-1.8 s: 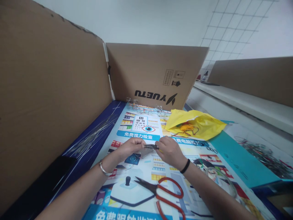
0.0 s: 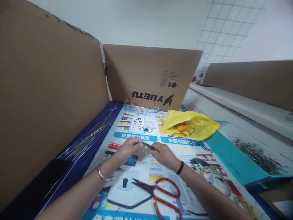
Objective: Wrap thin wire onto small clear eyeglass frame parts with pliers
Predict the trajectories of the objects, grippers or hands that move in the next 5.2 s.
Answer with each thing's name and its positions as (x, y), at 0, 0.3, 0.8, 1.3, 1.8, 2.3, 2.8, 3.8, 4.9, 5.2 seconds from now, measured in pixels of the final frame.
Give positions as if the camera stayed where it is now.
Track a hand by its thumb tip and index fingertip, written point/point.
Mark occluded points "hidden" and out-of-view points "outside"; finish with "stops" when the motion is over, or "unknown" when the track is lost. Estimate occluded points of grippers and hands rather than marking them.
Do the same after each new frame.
small clear frame part with thin wire: (143, 144) (143, 144) (144, 146) (145, 146) (145, 143) (144, 143) (144, 144) (147, 146) stops
left hand: (144, 145)/(142, 148) (144, 146)/(142, 149) (145, 146)/(144, 149) (144, 147)/(144, 149) (145, 144)/(145, 145) (145, 145)/(143, 146) (144, 145)/(144, 146) (143, 147)/(146, 150) (145, 145)/(146, 147) (145, 147)/(148, 150)
right hand: (150, 151)/(152, 153) (150, 152)/(151, 152) (155, 149)/(154, 147) (155, 148)/(156, 148) (152, 149)/(153, 150) (151, 149)/(153, 151) (153, 149)/(153, 147) (158, 146)/(158, 146) (156, 149)/(155, 149) (154, 150)/(155, 151)

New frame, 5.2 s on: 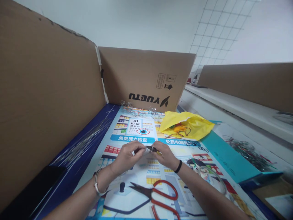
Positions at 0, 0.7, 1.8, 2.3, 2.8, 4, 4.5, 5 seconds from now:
left hand: (142, 150)/(145, 152) (142, 150)/(142, 153) (141, 149)/(144, 152) (141, 149)/(143, 152) (140, 149)/(142, 151) (138, 149)/(141, 154) stops
right hand: (151, 152)/(152, 152) (153, 151)/(152, 150) (156, 145)/(154, 145) (153, 148)/(152, 146) (154, 147)/(154, 146) (154, 149)/(155, 150) (153, 150)/(154, 151) (151, 151)/(152, 150)

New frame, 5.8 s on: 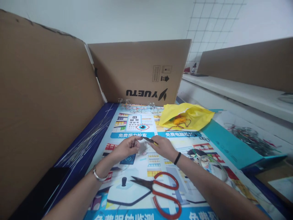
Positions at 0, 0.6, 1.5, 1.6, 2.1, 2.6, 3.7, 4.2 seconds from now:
left hand: (140, 149)/(142, 140) (141, 148)/(142, 140) (138, 139)/(140, 141) (138, 138)/(139, 142) (138, 140)/(137, 135) (136, 137)/(137, 138) (138, 140)/(136, 140) (135, 136)/(132, 137)
right hand: (149, 143)/(151, 143) (149, 143)/(151, 144) (149, 143)/(150, 144) (149, 143)/(150, 144) (149, 144)/(150, 144) (148, 145)/(150, 144) (149, 143)/(151, 143) (142, 155)/(148, 144)

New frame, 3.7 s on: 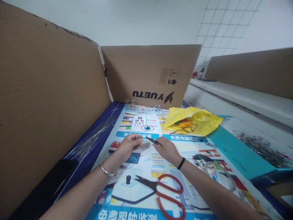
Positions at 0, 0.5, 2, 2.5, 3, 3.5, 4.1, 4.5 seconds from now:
small clear frame part with thin wire: (142, 140) (141, 138) (145, 143) (147, 145) (138, 140) (139, 141) (141, 142) (144, 144)
left hand: (144, 140)/(142, 140) (141, 136)/(138, 137) (146, 142)/(143, 142) (148, 145)/(145, 145) (139, 138)/(137, 137) (139, 137)/(136, 137) (141, 139)/(138, 139) (145, 141)/(142, 143)
right hand: (154, 144)/(156, 144) (147, 155)/(153, 145) (153, 151)/(157, 139) (155, 142)/(158, 144) (150, 147)/(154, 145) (145, 154)/(151, 144) (150, 151)/(155, 141) (152, 144)/(154, 140)

